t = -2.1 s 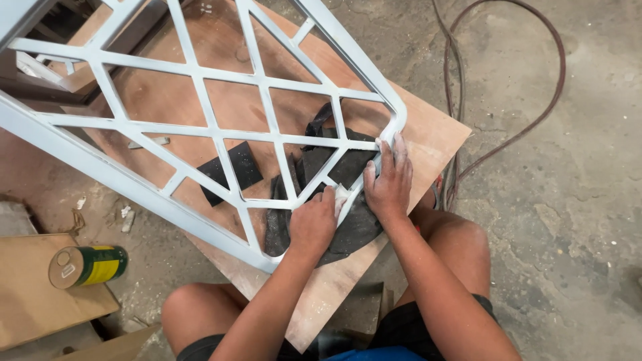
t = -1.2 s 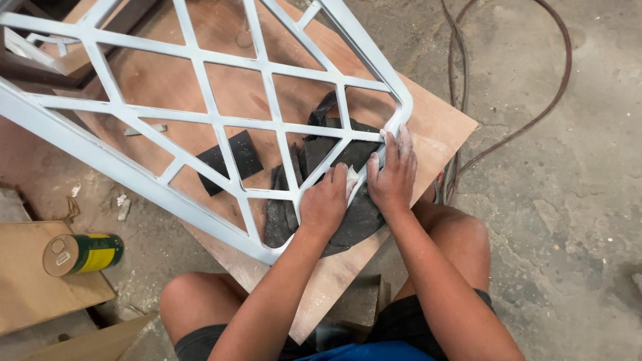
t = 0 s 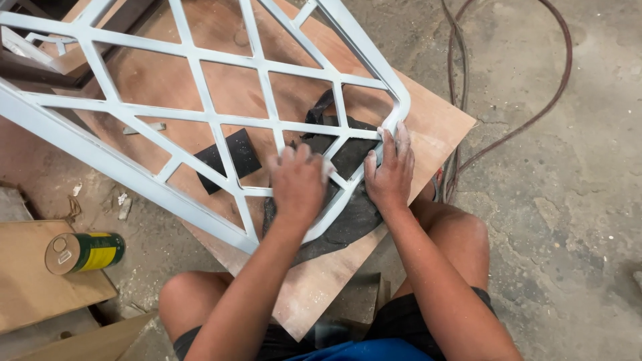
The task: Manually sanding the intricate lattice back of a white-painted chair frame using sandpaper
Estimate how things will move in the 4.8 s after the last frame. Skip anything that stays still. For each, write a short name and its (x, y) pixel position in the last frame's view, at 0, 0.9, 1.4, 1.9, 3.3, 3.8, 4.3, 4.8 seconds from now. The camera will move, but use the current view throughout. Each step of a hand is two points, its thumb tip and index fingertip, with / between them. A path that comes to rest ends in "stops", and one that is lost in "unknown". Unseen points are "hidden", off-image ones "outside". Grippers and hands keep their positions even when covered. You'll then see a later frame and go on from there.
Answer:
folded pale sandpaper piece: (327, 169) (311, 175) (342, 136) (349, 131) (302, 215) (300, 235) (332, 172) (279, 139)
left hand: (330, 167)/(318, 165) (321, 171)/(303, 164) (350, 134)/(334, 119) (358, 129)/(344, 113) (290, 228)/(288, 229) (295, 237)/(298, 225) (173, 138)/(137, 107) (159, 93)/(108, 43)
right hand: (373, 152)/(383, 132) (371, 152)/(382, 131) (372, 153)/(382, 132) (372, 154)/(381, 133) (370, 151)/(381, 130) (339, 217)/(338, 181) (331, 181)/(344, 180) (261, 172)/(270, 127)

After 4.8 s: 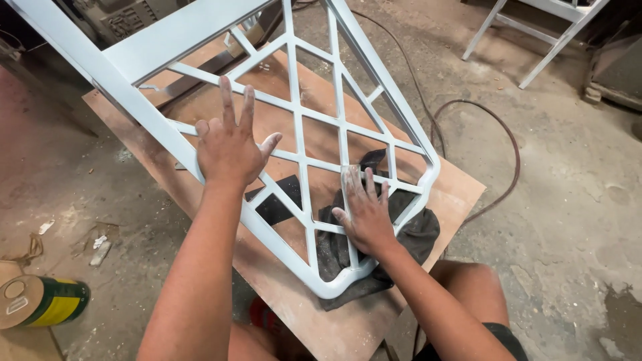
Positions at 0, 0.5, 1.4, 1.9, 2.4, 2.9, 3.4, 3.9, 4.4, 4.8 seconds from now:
folded pale sandpaper piece: (351, 183) (349, 189) (351, 181) (323, 158) (365, 162) (378, 165) (361, 142) (395, 152) (387, 129) (385, 133)
left hand: (280, 132)/(248, 92) (277, 132)/(248, 91) (277, 130)/(247, 90) (276, 131)/(248, 91) (271, 131)/(246, 89) (271, 134)/(247, 91) (272, 135)/(250, 93) (276, 136)/(251, 94) (275, 137)/(253, 94) (273, 144)/(256, 92)
right hand: (332, 208)/(344, 173) (336, 213)/(344, 183) (339, 204)/(348, 172) (314, 190)/(315, 156) (384, 171)/(380, 166) (380, 186)/(381, 157) (349, 159)/(355, 133) (380, 171)/(390, 142) (368, 150)/(382, 120) (369, 154)/(379, 125)

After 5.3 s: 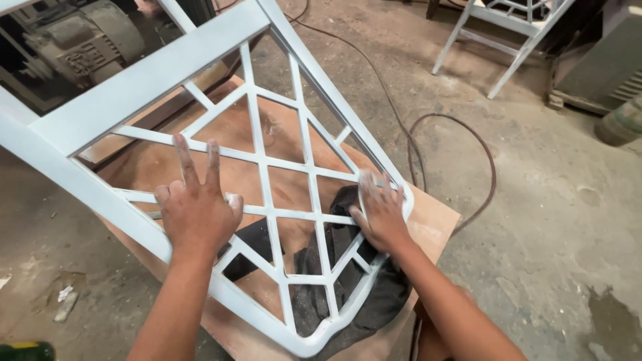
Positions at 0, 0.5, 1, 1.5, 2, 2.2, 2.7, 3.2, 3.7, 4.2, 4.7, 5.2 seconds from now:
folded pale sandpaper piece: (365, 186) (353, 167) (360, 179) (357, 184) (360, 186) (352, 175) (362, 191) (352, 174) (366, 190) (358, 174) (367, 229) (365, 208)
right hand: (349, 208)/(359, 176) (336, 190)/(345, 157) (346, 205)/(354, 173) (345, 209)/(349, 175) (352, 218)/(352, 182) (343, 204)/(344, 168) (359, 219)/(355, 188) (341, 202)/(346, 166) (352, 218)/(361, 183) (340, 199)/(353, 165) (356, 252)/(362, 220) (351, 230)/(361, 199)

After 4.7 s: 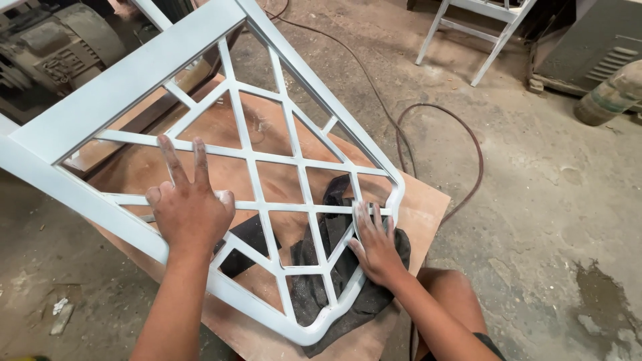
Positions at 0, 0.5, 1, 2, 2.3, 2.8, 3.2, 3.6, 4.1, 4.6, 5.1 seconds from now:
folded pale sandpaper piece: (359, 216) (356, 195) (361, 224) (361, 214) (404, 247) (417, 255) (358, 229) (340, 204) (353, 191) (361, 205) (354, 206)
left hand: (223, 196)/(198, 144) (225, 195)/(200, 143) (225, 194)/(200, 143) (219, 190)/(198, 136) (272, 199)/(237, 158) (393, 282)/(378, 234) (366, 227)/(340, 224) (339, 210)/(334, 194) (354, 195)/(347, 182) (365, 207)/(356, 194) (358, 209)/(345, 196)
right hand: (350, 238)/(354, 207) (343, 217)/(352, 187) (351, 248)/(356, 216) (351, 237)/(360, 204) (417, 252)/(402, 239) (420, 261)/(420, 259) (390, 232)/(390, 224) (376, 222)/(397, 204) stops

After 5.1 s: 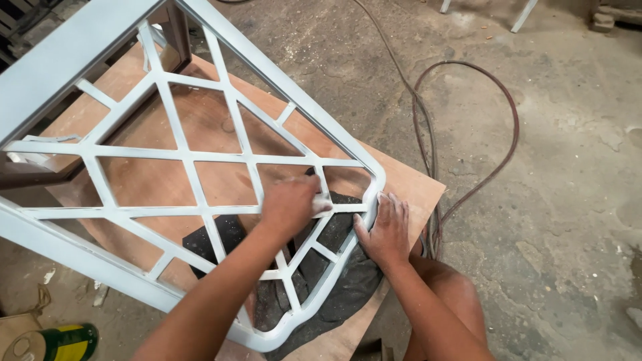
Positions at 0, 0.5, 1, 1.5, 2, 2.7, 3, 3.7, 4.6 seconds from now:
folded pale sandpaper piece: (321, 205) (336, 205) (331, 202) (323, 208) (342, 205) (332, 201) (296, 208) (325, 212) (323, 210)
left hand: (326, 208)/(311, 193) (342, 206)/(331, 187) (337, 201)/(325, 183) (323, 212)/(313, 193) (343, 203)/(336, 192) (333, 205)/(324, 189) (295, 209)/(287, 198) (311, 216)/(318, 206) (309, 222)/(328, 217)

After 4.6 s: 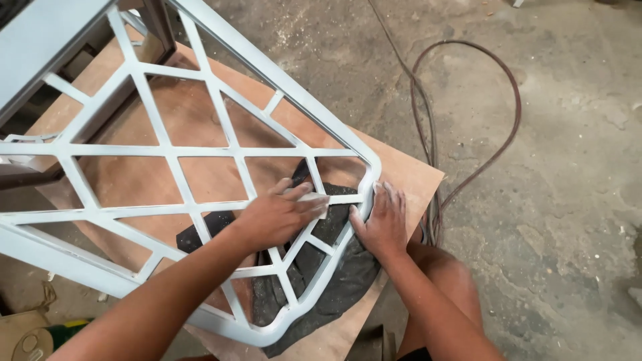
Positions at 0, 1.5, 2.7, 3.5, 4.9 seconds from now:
left hand: (301, 218)/(321, 212) (308, 220)/(326, 207) (302, 234)/(320, 213) (315, 217)/(326, 195) unknown
right hand: (352, 209)/(375, 187) (364, 200)/(375, 189) (364, 200)/(376, 188) (364, 200)/(376, 188) (307, 234)/(323, 193)

